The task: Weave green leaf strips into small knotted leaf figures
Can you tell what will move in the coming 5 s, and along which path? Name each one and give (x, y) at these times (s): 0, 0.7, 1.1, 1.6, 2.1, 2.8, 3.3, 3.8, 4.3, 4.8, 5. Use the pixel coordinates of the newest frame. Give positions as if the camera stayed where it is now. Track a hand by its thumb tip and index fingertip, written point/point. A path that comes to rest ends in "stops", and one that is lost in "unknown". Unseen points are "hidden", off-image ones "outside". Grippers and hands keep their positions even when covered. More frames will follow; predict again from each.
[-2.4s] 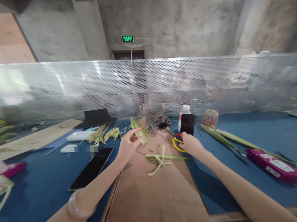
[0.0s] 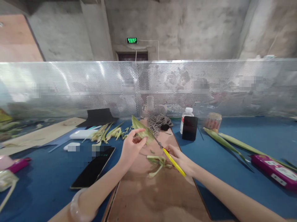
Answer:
scissors with red and yellow handles: (166, 152) (167, 152) (167, 151) (168, 151) (168, 151) (170, 151) (169, 148) (176, 146) (185, 149) stops
pointed green leaf: (142, 129) (144, 131) (145, 132) (146, 132) (148, 133) (153, 139) (152, 138) (148, 134) (159, 148) (161, 152) (153, 144)
left hand: (146, 137)/(145, 131) (149, 139)/(147, 132) (149, 139)/(148, 133) (150, 141)/(149, 134) (152, 143)/(151, 135) (157, 147)/(156, 140) (155, 146)/(155, 139) (151, 143)/(151, 138) (157, 154)/(160, 151) (158, 160)/(162, 158) (153, 151)/(155, 148)
right hand: (163, 153)/(166, 155) (163, 151)/(164, 153) (163, 151)/(163, 153) (164, 151)/(163, 153) (164, 151)/(163, 152) (164, 151)/(165, 153) (166, 148)/(166, 151) (175, 146)/(178, 144) (168, 146)/(165, 145) (175, 141)/(173, 143) (190, 130)/(187, 131)

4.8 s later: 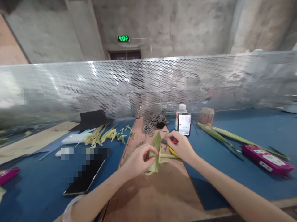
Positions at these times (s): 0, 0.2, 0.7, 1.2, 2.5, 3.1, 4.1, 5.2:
pointed green leaf: (156, 150) (148, 142) (142, 139) (151, 146) (150, 140) (151, 140) (148, 139) (155, 141)
left hand: (153, 158)/(157, 155) (148, 149)/(150, 147) (143, 142)/(144, 139) (152, 153)/(152, 140) (151, 150)/(152, 143) (152, 150)/(152, 140) (152, 150)/(152, 158) (154, 150)/(150, 163)
right hand: (169, 137)/(167, 140) (183, 126)/(180, 127) (165, 143)/(158, 138) (156, 149)/(151, 138) (157, 148)/(154, 145) (156, 150)/(155, 146) (156, 153)/(158, 158) (157, 154)/(161, 158)

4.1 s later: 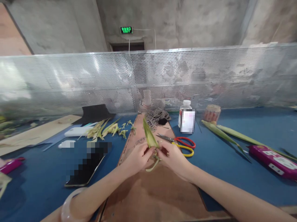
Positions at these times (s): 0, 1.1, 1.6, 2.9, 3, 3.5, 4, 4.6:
pointed green leaf: (150, 136) (157, 138) (158, 140) (157, 148) (157, 149) (158, 155) (165, 156) (162, 146)
narrow green leaf strip: hidden hidden hidden hidden hidden hidden (142, 168) (146, 153)
left hand: (153, 147)/(153, 155) (155, 147)/(151, 160) (156, 149)/(153, 157) (155, 147)/(153, 158) (155, 147)/(151, 158) (156, 149)/(153, 158) (152, 146)/(149, 160) (153, 146)/(152, 134)
right hand: (158, 150)/(160, 155) (158, 151)/(162, 155) (158, 153)/(157, 157) (157, 152)/(160, 156) (158, 152)/(160, 157) (160, 152)/(164, 157) (166, 147)/(169, 152) (163, 141)/(162, 145)

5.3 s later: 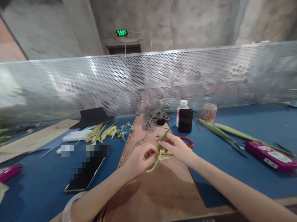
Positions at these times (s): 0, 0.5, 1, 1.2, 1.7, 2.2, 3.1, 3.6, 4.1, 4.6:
pointed green leaf: (161, 142) (161, 142) (162, 142) (162, 141) (162, 141) (145, 137) (143, 136) (141, 136) (154, 141) (155, 151)
narrow green leaf strip: (147, 154) (147, 154) (148, 155) (148, 155) (151, 155) (142, 160) (142, 162) (141, 161) (141, 163) hidden
left hand: (155, 154)/(157, 154) (153, 153)/(155, 151) (155, 154)/(156, 150) (154, 154)/(156, 151) (156, 156)/(158, 154) (150, 142)/(146, 143) (151, 143)/(144, 145) (150, 142)/(145, 144) (145, 142)/(153, 153) (156, 150)/(156, 147)
right hand: (160, 142)/(158, 142) (160, 144)/(159, 143) (162, 146)/(161, 146) (161, 146)/(159, 147) (163, 149)/(159, 147) (153, 156)/(158, 153) (151, 154)/(153, 155) (153, 147)/(154, 150) (163, 142)/(161, 142) (161, 150)/(157, 150)

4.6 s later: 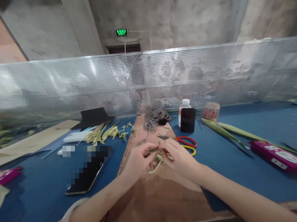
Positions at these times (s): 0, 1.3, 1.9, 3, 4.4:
pointed green leaf: (158, 152) (157, 169) (158, 171) stops
left hand: (159, 151)/(159, 148) (160, 153)/(159, 157) (159, 149)/(159, 157) (160, 151)/(157, 154) (157, 153)/(156, 153)

